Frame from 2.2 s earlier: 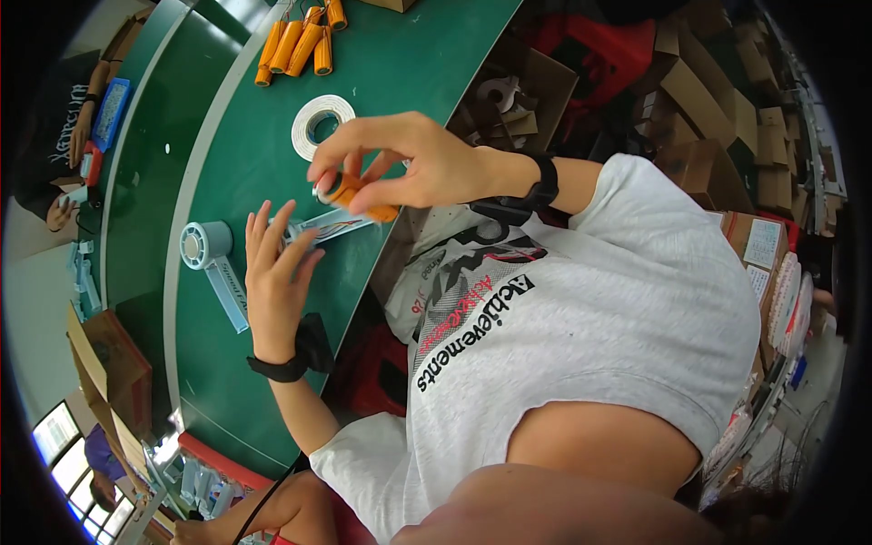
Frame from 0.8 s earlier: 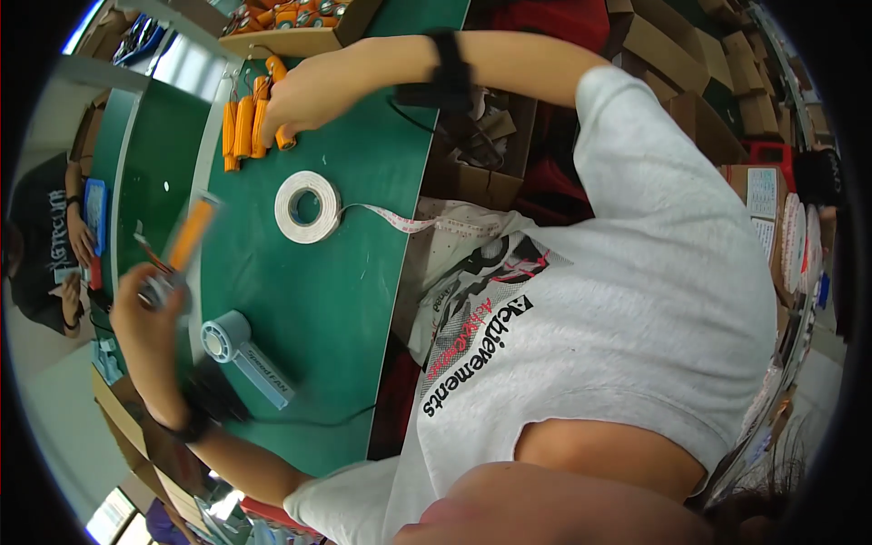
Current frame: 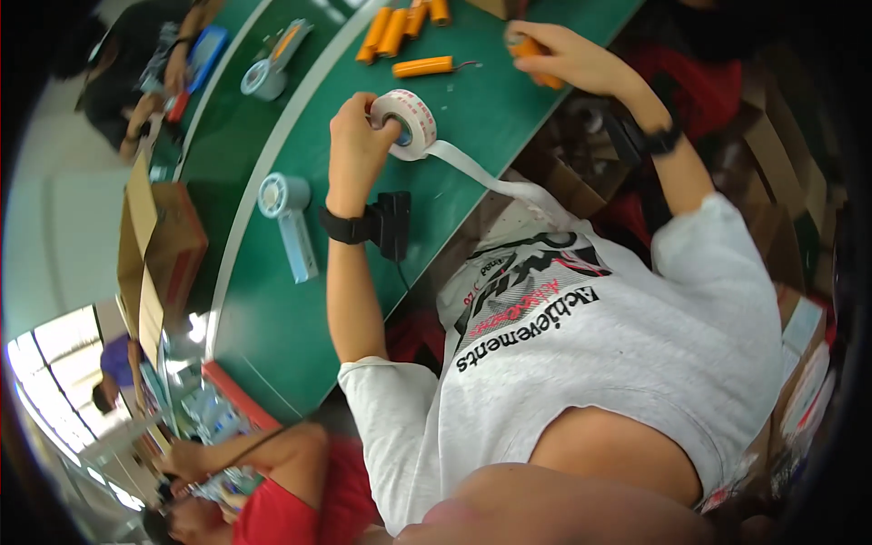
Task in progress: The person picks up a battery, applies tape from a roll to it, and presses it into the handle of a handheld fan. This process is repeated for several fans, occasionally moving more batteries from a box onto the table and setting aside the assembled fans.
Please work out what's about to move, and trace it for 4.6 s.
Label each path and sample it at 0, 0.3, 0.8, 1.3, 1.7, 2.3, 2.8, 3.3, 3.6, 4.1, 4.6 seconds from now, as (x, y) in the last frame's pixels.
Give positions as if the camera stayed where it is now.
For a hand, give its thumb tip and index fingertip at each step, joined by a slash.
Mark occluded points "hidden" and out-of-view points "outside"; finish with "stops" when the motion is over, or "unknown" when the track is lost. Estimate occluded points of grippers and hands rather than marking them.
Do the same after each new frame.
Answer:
white tape roll: (403, 124) (301, 160) (276, 202) (312, 174) (338, 163) (383, 142) (412, 176) stops
light blue handheld fan: (289, 215) (289, 215) (289, 215) (289, 215) (289, 215) (289, 215) (289, 215) (285, 227) (329, 239) (347, 230) (336, 235)
orange battery: (535, 61) (462, 152) (437, 111) (337, 138) (355, 127) (388, 77) (520, 41) (466, 128) (450, 193) hidden hidden
left hand: (388, 117)/(380, 106) (317, 136)/(313, 125) (263, 197)/(246, 179) (307, 171)/(254, 169) (371, 177)/(279, 154) (365, 132)/(340, 119) (384, 138)/(354, 104) (297, 218)/(290, 179) (321, 247)/(303, 215) (354, 227)/(349, 218) (332, 215)/(329, 221)
right hand: (516, 66)/(514, 60) (437, 184)/(442, 172) (407, 104)/(384, 101) (308, 134)/(307, 143) (323, 118)/(319, 125) (355, 79)/(350, 86) outside (466, 120)/(461, 100) (434, 175)/(428, 166) (391, 245)/(376, 241) (399, 231)/(380, 230)

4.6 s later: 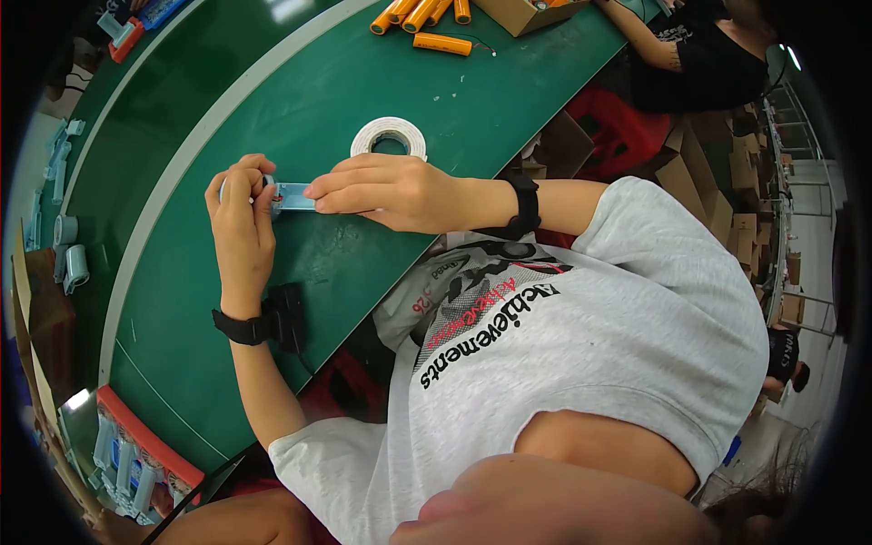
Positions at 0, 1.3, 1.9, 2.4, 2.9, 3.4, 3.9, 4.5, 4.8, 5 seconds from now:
white tape roll: (388, 142) (388, 142) (365, 123) (288, 146) (434, 64) (509, 122) stops
light blue handheld fan: (283, 196) (209, 43) outside stops
light blue handheld fan: hidden (140, 128) (140, 128) (140, 128) (140, 128) (140, 128) (106, 189) (158, 222) (221, 221) (255, 221)
light blue handheld fan: hidden (222, 7) (222, 7) (222, 7) (222, 7) (222, 7) (96, 153) (124, 189) (180, 187) (226, 199)
orange battery: (443, 44) (470, 41) (507, 102) (528, 135) (473, 60) (621, 126) (683, 172) (639, 131) (610, 183) (584, 205)
left hand: (266, 185)/(262, 190) (232, 81)/(228, 54) (287, 149)/(296, 121) (221, 167)/(220, 136) (326, 87)/(331, 49) (422, 104)/(427, 36) (97, 205)/(86, 162) (142, 227)/(143, 220) (188, 227)/(163, 206) (230, 207)/(232, 171)
right hand: (343, 212)/(326, 205) (437, 75)/(433, 66) (424, 98)/(415, 104) (448, 173)/(436, 172) (416, 23)/(374, 29) (683, 55)/(657, 19) (700, 181)/(685, 156) (556, 159)/(568, 122) (509, 166)/(515, 140) (493, 186)/(497, 166)

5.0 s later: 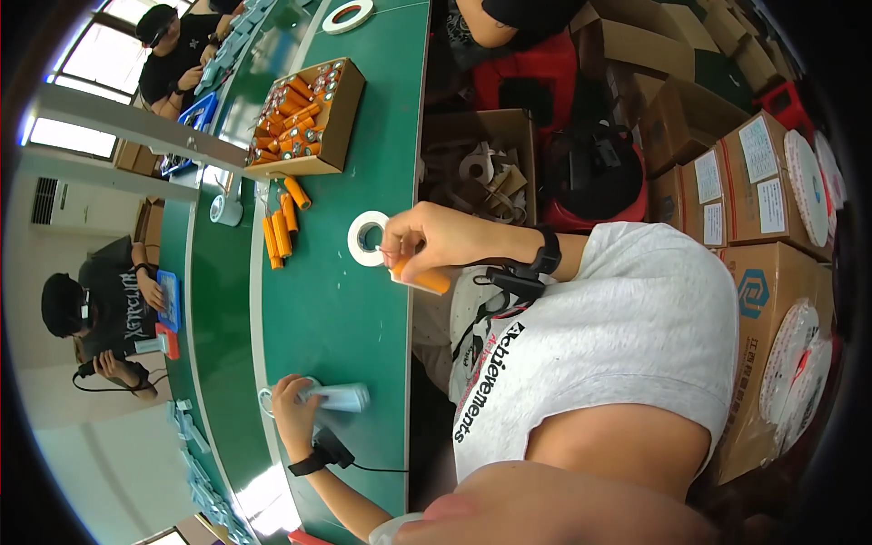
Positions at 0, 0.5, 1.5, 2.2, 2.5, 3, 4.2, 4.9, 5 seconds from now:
white tape roll: (368, 238) (368, 238) (368, 238) (368, 238) (368, 238) (368, 238) (362, 252) (284, 355) (289, 348)
light blue handheld fan: (322, 396) (326, 347) (312, 368) (294, 383) (301, 370) (310, 354) (246, 298) stops
orange battery: (421, 275) (359, 298) (361, 332) (358, 334) (358, 340) (369, 319) hidden hidden hidden
orange battery: (297, 192) (297, 192) (297, 192) (297, 192) (297, 192) (297, 192) hidden (343, 294) (323, 300)
left hand: (309, 394)/(293, 376) (337, 351)/(319, 346) (325, 345)/(319, 347) (325, 349)/(320, 352) (324, 351)/(318, 352) (341, 366)/(324, 344) (343, 257)/(331, 246) (275, 359)/(263, 354) (282, 353)/(269, 346)
right hand: (408, 280)/(398, 266) (350, 302)/(348, 289) (381, 341)/(342, 333) (365, 348)/(335, 348) (374, 348)/(342, 346) (398, 353)/(355, 334) (285, 221)/(289, 220) (339, 306)/(348, 302) (311, 304)/(318, 301)

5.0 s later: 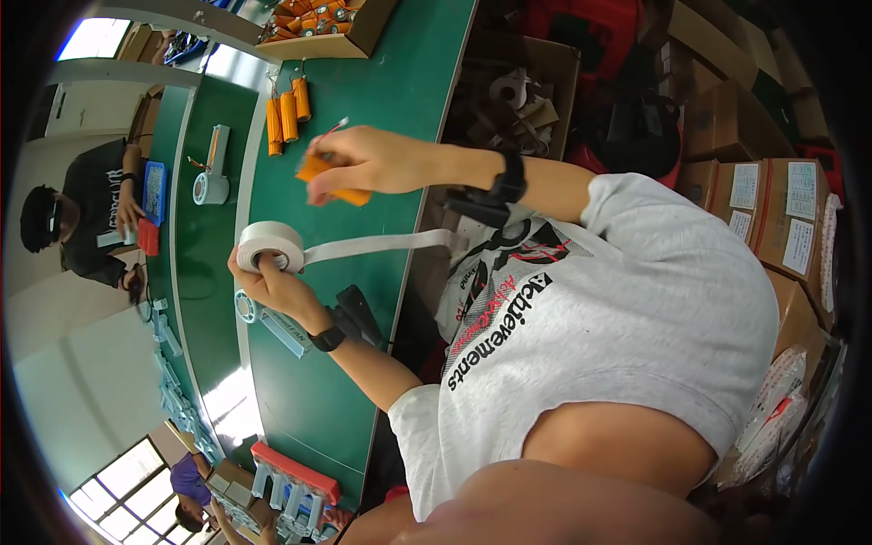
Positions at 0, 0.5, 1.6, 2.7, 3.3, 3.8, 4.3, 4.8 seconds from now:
white tape roll: (270, 248) (294, 219) (365, 158) (365, 158) (365, 158) (365, 158) (365, 158) (338, 174)
light blue handheld fan: (264, 316) (264, 316) (323, 288) (326, 286) (332, 275) (195, 238) (202, 242) (202, 242)
light blue handheld fan: hidden (212, 176) (212, 176) (212, 176) (212, 176) (212, 176) (250, 231) (264, 262)
orange battery: (334, 181) (301, 174) (336, 263) hidden (354, 255) hidden hidden hidden
left hand: (261, 251)/(246, 241) (283, 218)/(267, 206) (335, 290)/(319, 274) (310, 270)/(312, 269) (314, 291)/(304, 267) (203, 235)/(172, 235) (268, 247)/(252, 258) (313, 180)/(295, 172)
right hand: (308, 191)/(316, 189) (277, 146)/(268, 160) (351, 264)/(332, 259) (386, 282)/(335, 274) (359, 245)/(323, 236) (341, 117)/(326, 95) (305, 116)/(291, 85) (379, 170)/(376, 151)

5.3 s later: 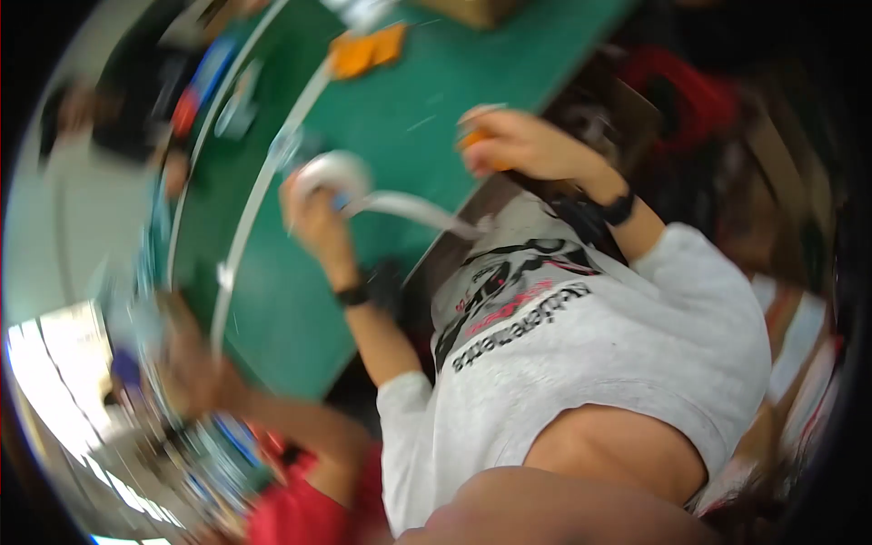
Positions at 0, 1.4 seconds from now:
white tape roll: (331, 181) (315, 299)
orange battery: (484, 147) (415, 190)
left hand: (329, 175)/(324, 159) (303, 304)/(275, 285)
right hand: (477, 154)/(467, 146) (389, 183)/(369, 178)

